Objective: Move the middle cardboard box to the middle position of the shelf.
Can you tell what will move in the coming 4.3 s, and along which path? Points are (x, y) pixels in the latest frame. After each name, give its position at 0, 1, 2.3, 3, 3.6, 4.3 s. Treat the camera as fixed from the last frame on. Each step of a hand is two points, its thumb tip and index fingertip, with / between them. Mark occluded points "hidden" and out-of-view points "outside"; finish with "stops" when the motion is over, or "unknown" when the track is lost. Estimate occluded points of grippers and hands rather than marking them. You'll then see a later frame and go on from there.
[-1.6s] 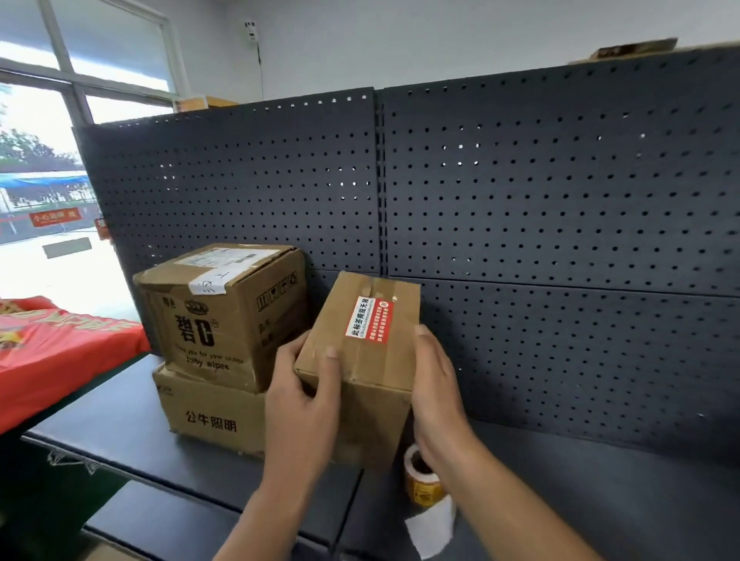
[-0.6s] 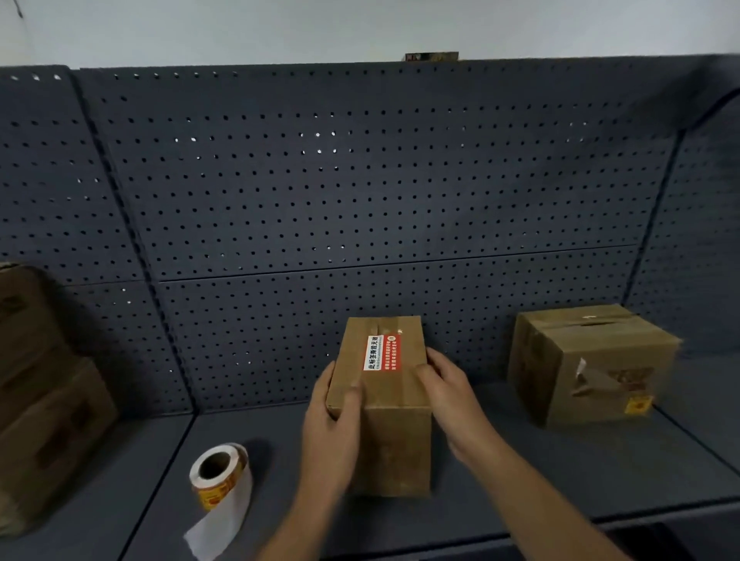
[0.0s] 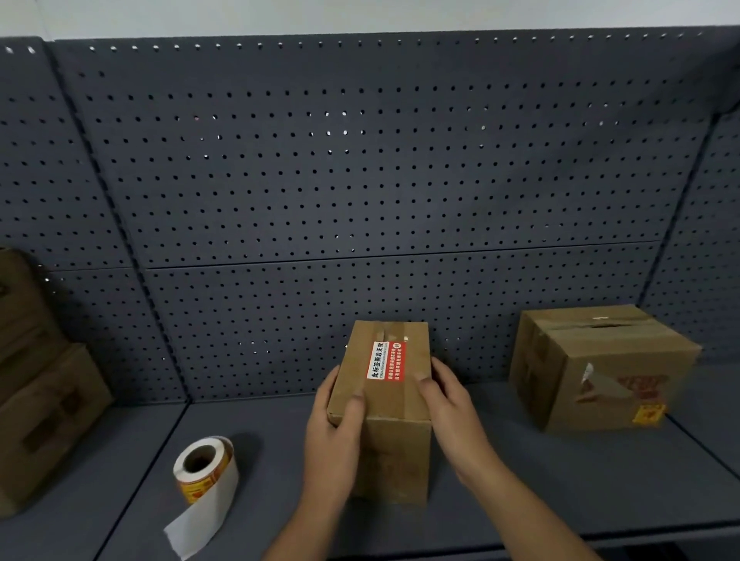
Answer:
small MAKEUP cardboard box with red-white seal and shipping label: (384, 405) (386, 394) (403, 409) (406, 385) (398, 410) (398, 410)
left hand: (359, 390)/(348, 365) (410, 398)/(309, 391) (334, 402)/(344, 388) (338, 358)/(353, 366) (350, 372)/(349, 388) (340, 354)/(336, 344)
right hand: (418, 370)/(410, 354) (421, 330)/(422, 317) (460, 415)/(452, 388) (456, 350)/(451, 360) (444, 364)/(449, 377) (451, 366)/(451, 359)

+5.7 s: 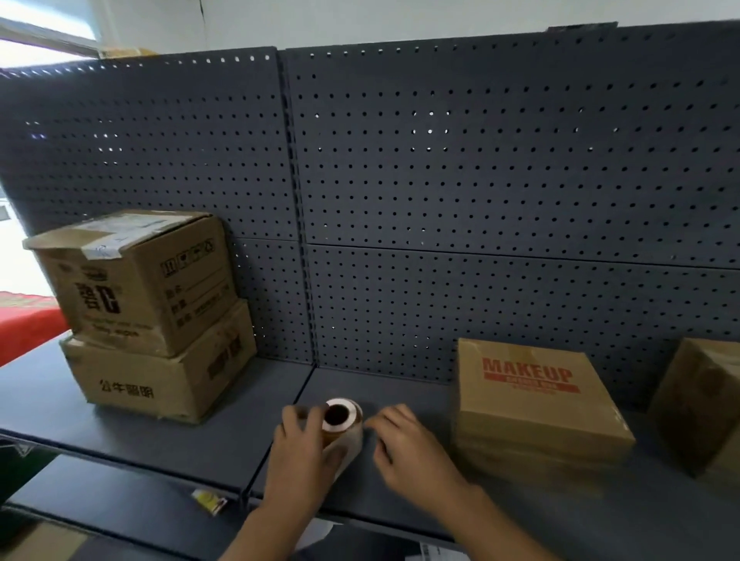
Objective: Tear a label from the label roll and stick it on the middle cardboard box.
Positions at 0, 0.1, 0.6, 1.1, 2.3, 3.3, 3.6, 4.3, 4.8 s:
roll of yellow-red labels: (340, 423) (340, 423) (334, 409) (361, 399) (357, 402) stops
left hand: (343, 448)/(326, 416) (345, 448)/(330, 424) (366, 449)/(363, 447) (385, 454)/(373, 437) (362, 436)/(372, 432) (372, 429)/(374, 418) (373, 436)/(377, 427) (362, 441)/(369, 422) (376, 441)/(379, 422)
right hand: (376, 440)/(364, 427) (368, 437)/(360, 428) (377, 449)/(350, 418) (385, 440)/(370, 423) (369, 431)/(364, 416) (374, 425)/(369, 424) (377, 430)/(372, 433) (380, 427)/(373, 436) (384, 431)/(386, 438)

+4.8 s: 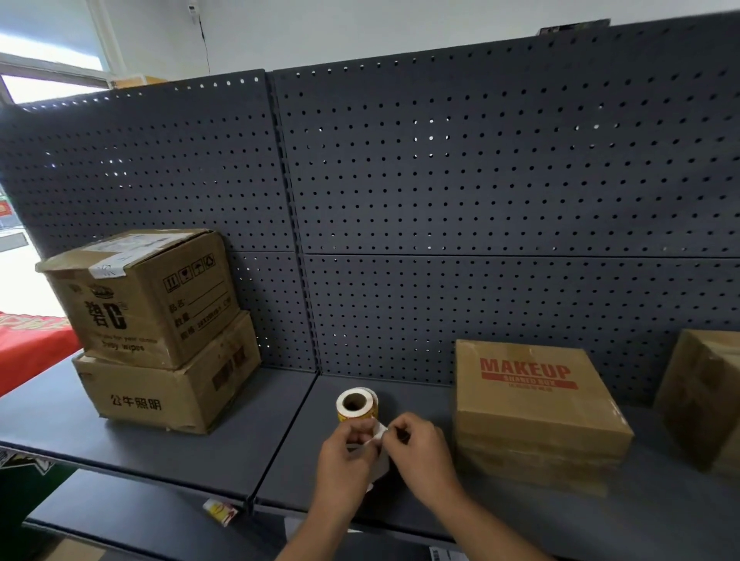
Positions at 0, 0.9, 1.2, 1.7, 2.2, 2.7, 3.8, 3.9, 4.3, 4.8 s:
yellow-red fragile label: hidden (374, 431) (386, 422) (391, 396) (421, 382) (496, 386) (597, 397) (599, 399) (597, 405) (595, 406)
left hand: (376, 444)/(378, 426) (341, 444)/(368, 434) (350, 433)/(356, 427) (378, 395)/(386, 398) (411, 385)/(415, 387) (480, 386)/(483, 391) (581, 389)/(578, 399) (583, 391)/(580, 401) (582, 396)/(577, 405) (588, 402)/(574, 398)
right hand: (384, 434)/(386, 441) (390, 434)/(383, 442) (402, 421)/(398, 428) (409, 398)/(407, 405) (445, 392)/(447, 391) (519, 387)/(516, 387) (606, 393)/(617, 398) (605, 394)/(618, 398) (605, 400)/(616, 405) (600, 403)/(615, 407)

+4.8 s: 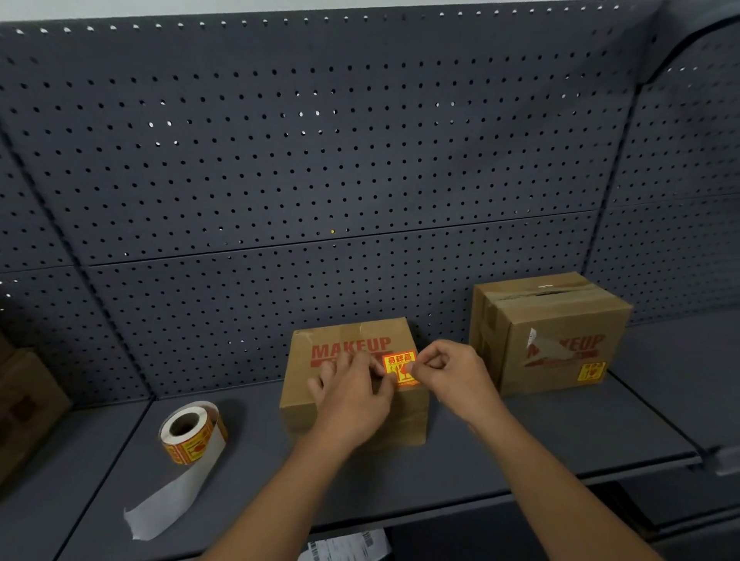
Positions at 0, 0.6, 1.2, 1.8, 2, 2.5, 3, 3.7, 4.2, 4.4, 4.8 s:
left hand: (393, 367)/(383, 366) (392, 359)/(379, 363) (390, 349)/(380, 362) (387, 347)/(381, 349) (397, 350)/(381, 352) (392, 350)/(382, 350) (400, 359)/(383, 352) (392, 357)/(385, 350) (378, 362)/(381, 351) (324, 363)/(323, 353) (307, 366)/(290, 356)
right hand: (405, 365)/(416, 366) (399, 372)/(418, 367) (409, 359)/(417, 364) (413, 358)/(413, 370) (404, 350)/(416, 368) (404, 354)/(412, 373) (414, 359)/(408, 372) (417, 357)/(411, 380) (410, 356)/(413, 381) (406, 360)/(409, 377) (402, 343)/(422, 339)

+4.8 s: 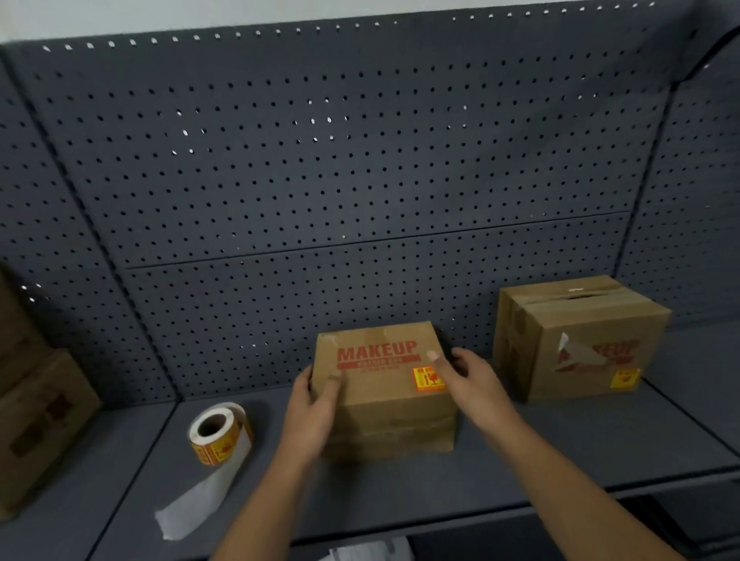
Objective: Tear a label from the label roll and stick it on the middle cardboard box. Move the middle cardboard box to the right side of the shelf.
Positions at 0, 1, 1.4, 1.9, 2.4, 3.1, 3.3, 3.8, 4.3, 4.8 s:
small MAKEUP cardboard box with red-white seal and shipping label: (383, 391) (384, 394) (398, 370) (414, 377) (398, 384) (404, 381) (408, 372) (427, 385) (422, 390) (420, 389)
yellow-red fragile label: (429, 378) (434, 379) (431, 340) (379, 354) hidden hidden hidden hidden hidden hidden
left hand: (335, 370)/(317, 360) (342, 373)/(317, 357) (352, 385)/(351, 377) (367, 405)/(373, 396) (344, 367)/(352, 359) (372, 334)/(371, 324) (369, 348)/(378, 341) (348, 415)/(358, 410) (268, 420)/(283, 404) (229, 477)/(232, 434)
right hand: (431, 347)/(449, 344) (429, 369)/(419, 366) (423, 330)/(426, 322) (371, 357)/(385, 326) (361, 324)/(377, 295) (433, 329)/(418, 332) (434, 326)/(418, 324) (359, 382)/(379, 365) (343, 415)/(363, 378) (282, 411)/(283, 417)

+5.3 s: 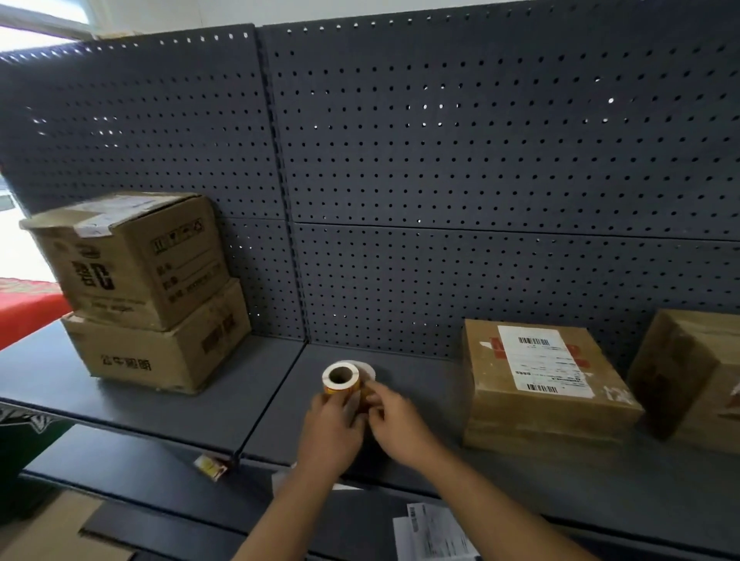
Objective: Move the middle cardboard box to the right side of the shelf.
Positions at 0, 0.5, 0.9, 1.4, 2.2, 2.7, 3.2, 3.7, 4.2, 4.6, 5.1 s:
roll of yellow-red labels: (345, 384) (384, 364) stops
yellow-red fragile label: hidden hidden hidden hidden hidden hidden hidden (390, 384) (396, 388) (399, 381) (394, 369)
left hand: (362, 407)/(357, 389) (392, 395)/(389, 404) (389, 384)/(391, 376) (384, 397)/(385, 379) (393, 387)/(388, 380) (383, 397)/(380, 382) (388, 391)/(383, 379) (376, 390)/(385, 379) (369, 386)/(380, 372) (349, 394)/(359, 382) (380, 362)/(383, 364)
right hand: (374, 408)/(360, 383) (398, 405)/(404, 368) (396, 402)/(390, 370) (386, 393)/(389, 369) (395, 392)/(387, 389) (395, 389)/(388, 390) (398, 389)/(390, 393) (401, 387)/(397, 393) (408, 385)/(404, 394) (415, 382)/(413, 386) (407, 372)/(405, 377)

